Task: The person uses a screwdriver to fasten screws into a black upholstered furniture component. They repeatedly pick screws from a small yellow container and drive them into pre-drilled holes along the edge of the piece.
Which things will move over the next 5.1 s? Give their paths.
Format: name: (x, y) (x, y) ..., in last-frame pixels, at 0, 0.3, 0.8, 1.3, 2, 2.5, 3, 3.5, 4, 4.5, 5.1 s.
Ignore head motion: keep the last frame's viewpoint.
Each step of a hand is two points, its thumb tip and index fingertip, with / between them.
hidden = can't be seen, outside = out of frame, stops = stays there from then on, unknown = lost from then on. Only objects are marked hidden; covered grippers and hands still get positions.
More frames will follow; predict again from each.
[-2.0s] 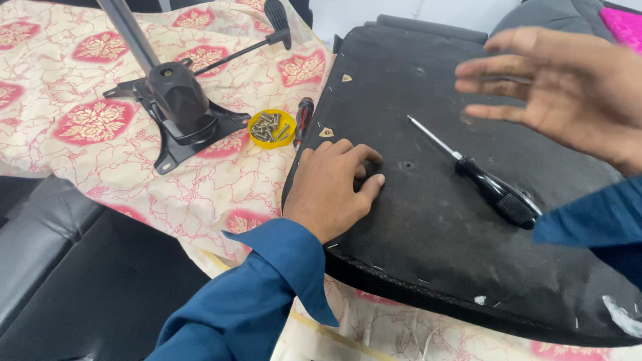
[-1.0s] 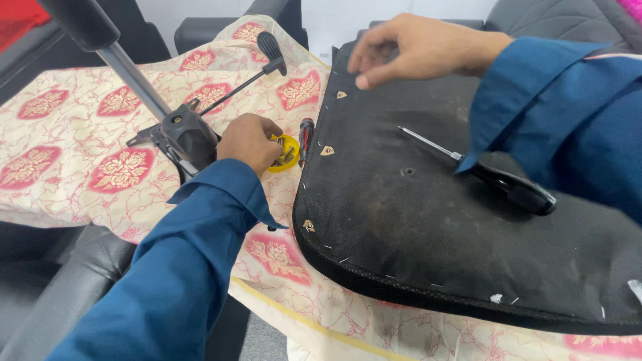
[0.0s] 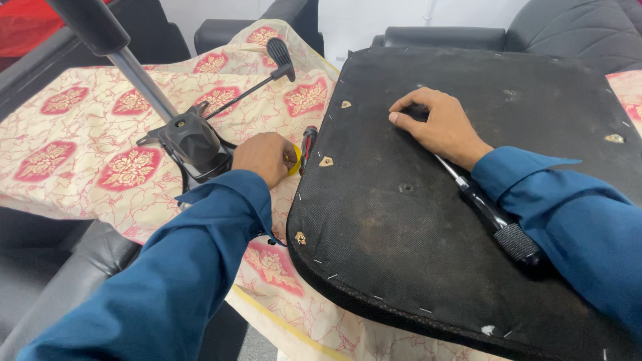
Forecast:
black-handled screwdriver: (481, 212) (481, 212) (481, 212) (488, 183) (470, 74) (434, 12) (411, 7) outside outside outside outside
left hand: (281, 167)/(293, 160) (298, 127)/(294, 121) (338, 78)/(340, 66) (342, 80)/(342, 68) (339, 82)/(340, 74) (334, 77)/(336, 69) (335, 78)/(336, 68) (330, 79)/(329, 63) (329, 78)/(325, 59) (331, 80)/(331, 67) (333, 81)/(329, 75)
right hand: (392, 119)/(395, 114) (395, 118)/(397, 113) (418, 122)/(415, 86) (461, 180)/(449, 118) (488, 81)/(496, 58) (440, 0)/outside outside outside outside outside outside

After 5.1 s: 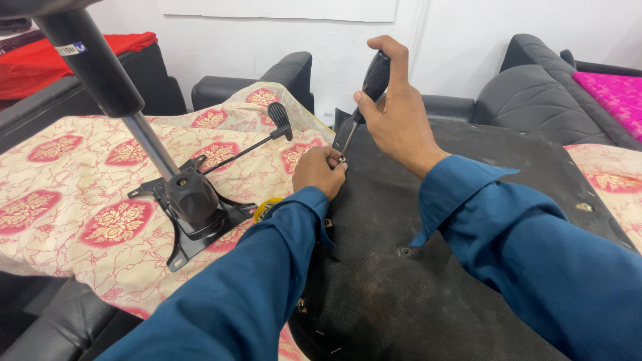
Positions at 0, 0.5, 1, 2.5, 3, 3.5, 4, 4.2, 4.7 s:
black-handled screwdriver: (364, 103) (364, 102) (359, 99) (347, 100) (348, 103) (351, 100) stops
left hand: (342, 165)/(339, 158) (334, 164)/(339, 156) (342, 162)/(337, 161) (344, 166)/(337, 159) (330, 164)/(338, 159) (331, 166)/(338, 161) (331, 166)/(338, 161) (333, 165)/(338, 161) (352, 179)/(337, 160)
right hand: (361, 96)/(379, 42) (360, 97)/(376, 41) (345, 95)/(362, 38) (335, 75)/(338, 36) (337, 72)/(337, 35) (346, 70)/(347, 37) (345, 67)/(343, 39) (346, 62)/(340, 39) (349, 60)/(340, 35)

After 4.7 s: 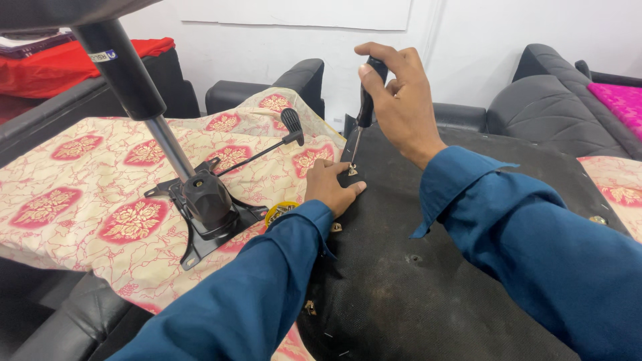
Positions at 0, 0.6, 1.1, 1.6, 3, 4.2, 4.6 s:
black-handled screwdriver: (366, 109) (364, 111) (361, 110) (358, 110) (370, 117) (363, 120) (363, 122)
right hand: (363, 71)/(356, 48) (368, 80)/(359, 46) (365, 86)/(360, 51) (361, 81)/(358, 53) (366, 86)/(368, 61) (365, 91)/(360, 64) (364, 91)/(360, 65)

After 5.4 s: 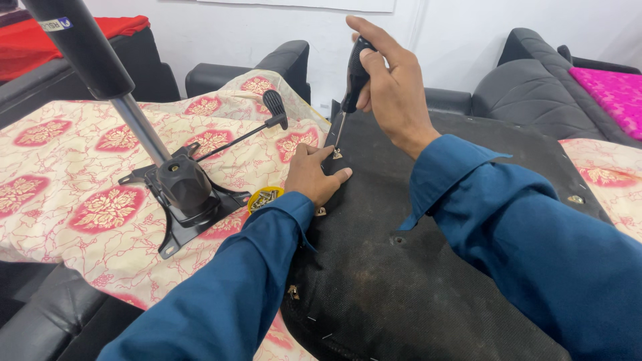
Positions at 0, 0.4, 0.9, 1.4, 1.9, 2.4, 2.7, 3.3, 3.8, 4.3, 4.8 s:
right hand: (364, 54)/(349, 24) (358, 52)/(348, 21) (353, 54)/(346, 26) (340, 44)/(342, 23) (336, 45)/(331, 31) (341, 46)/(338, 29) (344, 48)/(334, 22) (353, 58)/(349, 37) (343, 58)/(345, 35) (347, 56)/(337, 34) (367, 59)/(353, 23)

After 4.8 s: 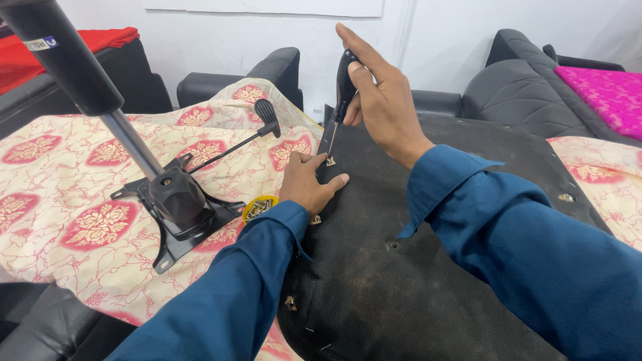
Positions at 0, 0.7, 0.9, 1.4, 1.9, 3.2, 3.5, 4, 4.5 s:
right hand: (353, 67)/(338, 31) (343, 70)/(334, 43) (338, 66)/(330, 48) (332, 70)/(329, 54) (328, 74)/(327, 52) (335, 70)/(330, 55) (348, 75)/(336, 46) (355, 77)/(339, 44) (341, 79)/(329, 55)

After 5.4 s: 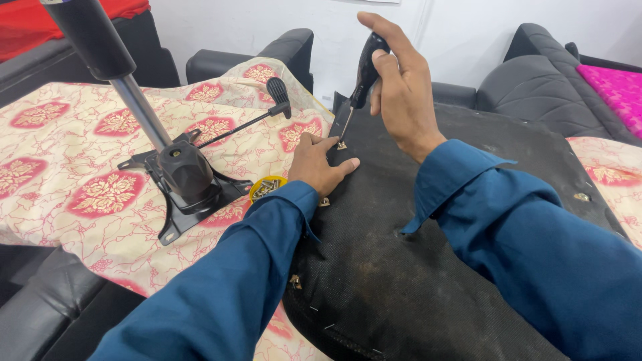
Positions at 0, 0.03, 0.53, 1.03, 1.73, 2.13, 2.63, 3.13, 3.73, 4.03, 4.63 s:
right hand: (378, 57)/(364, 21) (380, 57)/(365, 19) (363, 52)/(350, 21) (347, 53)/(347, 30) (371, 43)/(365, 28) (352, 46)/(353, 19) (370, 42)/(360, 12) (369, 47)/(356, 19) (381, 47)/(369, 9) (351, 55)/(351, 29) (356, 52)/(357, 26)

